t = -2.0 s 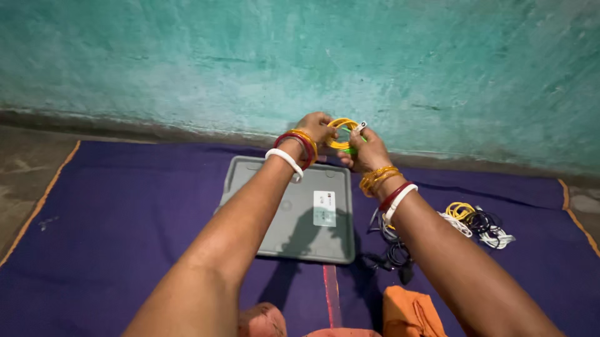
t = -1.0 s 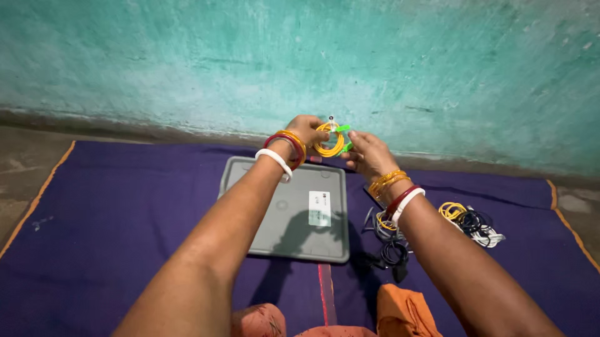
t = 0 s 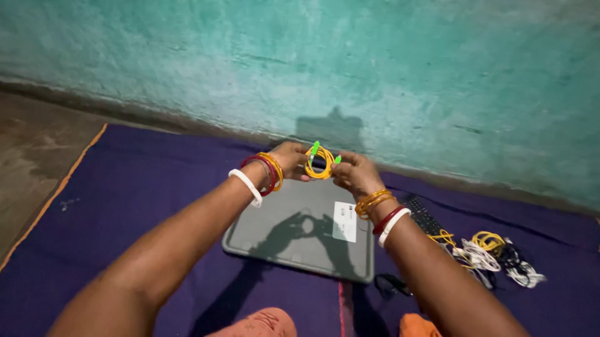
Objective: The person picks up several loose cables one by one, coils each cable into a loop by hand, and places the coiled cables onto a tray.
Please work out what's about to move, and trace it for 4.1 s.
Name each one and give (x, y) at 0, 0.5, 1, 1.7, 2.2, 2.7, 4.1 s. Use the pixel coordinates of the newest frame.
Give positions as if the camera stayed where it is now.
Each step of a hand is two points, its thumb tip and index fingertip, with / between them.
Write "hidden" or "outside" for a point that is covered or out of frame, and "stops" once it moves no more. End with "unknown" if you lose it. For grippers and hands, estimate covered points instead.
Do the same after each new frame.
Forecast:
yellow cable with green connectors: (320, 163) (291, 174) (273, 188) (263, 177) (258, 176) (259, 177) (273, 180)
left hand: (311, 158)/(319, 156) (281, 170)/(286, 168) (264, 187)/(269, 181) (254, 178)/(255, 176) (251, 186)/(248, 176) (257, 194)/(256, 179) (346, 202)/(338, 183)
right hand: (332, 163)/(333, 152) (301, 178)/(308, 162) (281, 192)/(286, 177) (272, 182)/(275, 168) (268, 181)/(271, 166) (266, 190)/(264, 174) (350, 213)/(354, 189)

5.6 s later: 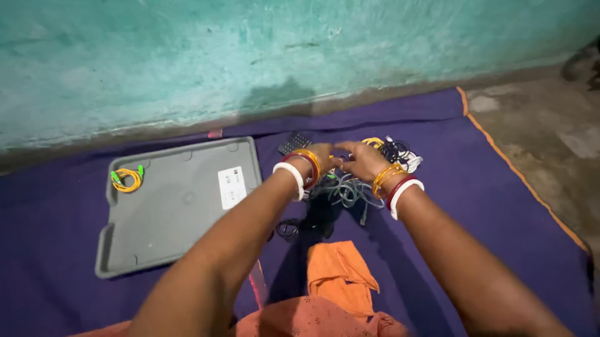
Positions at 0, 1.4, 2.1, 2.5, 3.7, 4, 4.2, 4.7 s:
black two-pin power cord: (288, 228) (300, 196) (298, 144) (318, 111) (326, 99) (322, 85) (311, 93) (300, 98)
left hand: (342, 163)/(334, 153) (301, 207)/(295, 200) (305, 131)/(299, 126) (309, 95)/(315, 86) (316, 105)/(322, 85) (319, 81)/(321, 79) (310, 83)/(310, 81) (293, 89)/(290, 79)
right hand: (340, 165)/(337, 144) (308, 196)/(305, 189) (305, 146)/(307, 143) (324, 102)/(328, 88) (343, 80)/(343, 86) (348, 59)/(346, 62) (347, 66)/(338, 74) (317, 123)/(314, 80)

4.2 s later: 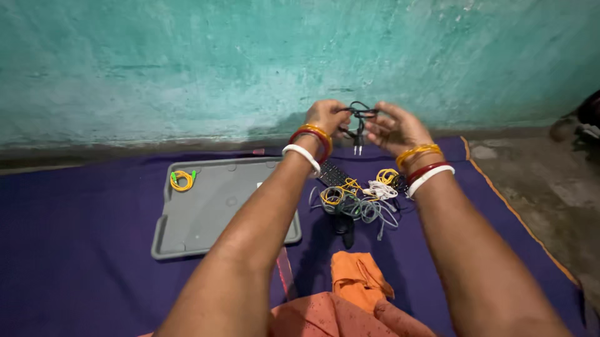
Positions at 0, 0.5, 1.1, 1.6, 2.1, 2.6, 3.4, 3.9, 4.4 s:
black two-pin power cord: (356, 119) (347, 122) (344, 122) (353, 125) (367, 118) (368, 120) (350, 123) (342, 132) (341, 123)
left hand: (349, 114)/(349, 112) (334, 118)/(333, 109) (328, 115)/(337, 107) (348, 108)/(342, 115) (319, 98)/(322, 100) (353, 120)/(353, 124) (329, 110)/(335, 106) (322, 108)/(327, 103) (289, 114)/(290, 117)
right hand: (384, 102)/(375, 108) (356, 144)/(354, 111) (352, 142)/(351, 111) (363, 128)/(368, 120) (380, 119)/(386, 117) (377, 120)/(377, 125) (373, 131)/(378, 130) (357, 137)/(359, 130) (407, 125)/(404, 125)

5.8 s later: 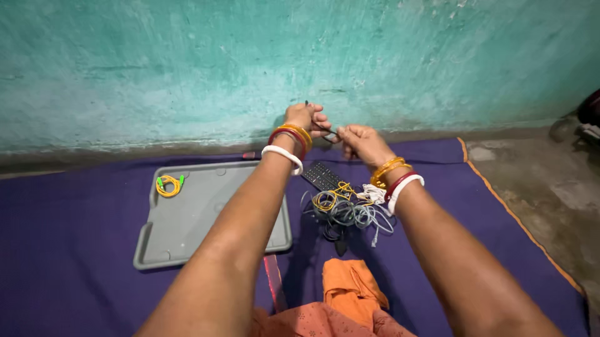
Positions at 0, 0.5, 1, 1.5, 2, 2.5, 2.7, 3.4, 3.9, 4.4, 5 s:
black two-pin power cord: (330, 133) (320, 142) (316, 146) (337, 134) (348, 130) (338, 131) (342, 122) (332, 106) (341, 133) (335, 111) (331, 103)
left hand: (312, 106)/(320, 108) (283, 98)/(290, 102) (270, 99)/(276, 101) (335, 127)/(343, 129) (339, 146)/(343, 142) (337, 123)/(338, 127) (326, 117)/(326, 120) (283, 86)/(285, 88) (312, 105)/(321, 105) (324, 111)/(329, 114) (319, 73)/(327, 74)
right hand: (340, 129)/(336, 138) (343, 160)/(347, 169) (370, 172)/(375, 171) (356, 119)/(341, 125) (363, 122)/(360, 116) (358, 124)/(351, 116) (359, 133)/(355, 132) (387, 140)/(380, 137) (361, 127)/(359, 121) (348, 114)/(342, 116) (333, 108)/(327, 113)

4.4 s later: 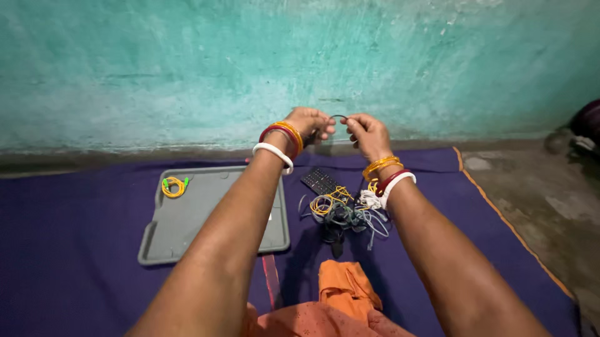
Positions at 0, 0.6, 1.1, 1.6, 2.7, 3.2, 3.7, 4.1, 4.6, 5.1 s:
black two-pin power cord: (337, 118) (334, 111) (303, 106) (305, 130) (301, 128) (289, 126) (299, 131) (300, 140) (303, 148) (312, 137)
left hand: (326, 118)/(332, 121) (322, 82)/(330, 83) (303, 82)/(302, 75) (304, 116)/(303, 109) (307, 105)/(312, 109) (294, 111)/(294, 110) (298, 128)/(291, 127) (298, 130)/(292, 134) (312, 144)/(300, 148) (316, 119)/(318, 129)
right hand: (350, 121)/(344, 123) (335, 115)/(329, 120) (311, 128)/(307, 122) (308, 139)/(305, 134) (314, 131)/(310, 136) (296, 148)/(299, 148) (305, 147)/(301, 140) (305, 151)/(305, 142) (312, 140)/(315, 136) (330, 141)/(329, 142)

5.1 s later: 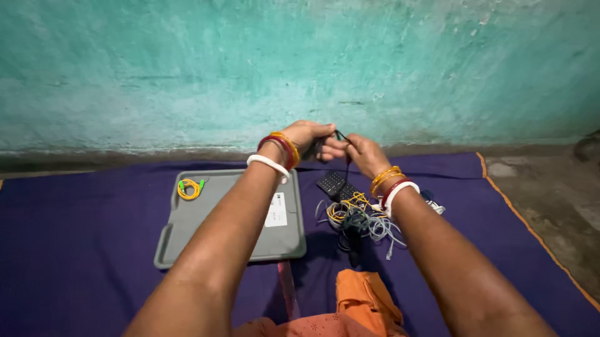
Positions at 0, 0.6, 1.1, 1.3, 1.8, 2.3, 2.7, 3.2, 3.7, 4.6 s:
black two-pin power cord: (328, 143) (333, 132) (305, 131) (300, 142) (313, 157) (333, 146) (333, 139) (330, 142) (331, 143) (332, 149)
left hand: (334, 126)/(335, 136) (338, 105)/(347, 112) (306, 108)/(307, 109) (299, 121)/(291, 127) (326, 135)/(322, 157) (340, 141)/(336, 152) (333, 121)/(335, 130) (330, 132)/(332, 137) (327, 139)/(324, 139) (330, 134)/(325, 132)
right hand: (347, 147)/(345, 148) (338, 144)/(341, 144) (318, 157)/(321, 154) (321, 153)/(323, 148) (334, 144)/(340, 142) (345, 138)/(340, 141) (343, 123)/(336, 133) (333, 138)/(335, 145) (340, 138)/(339, 141) (341, 151)/(341, 147)

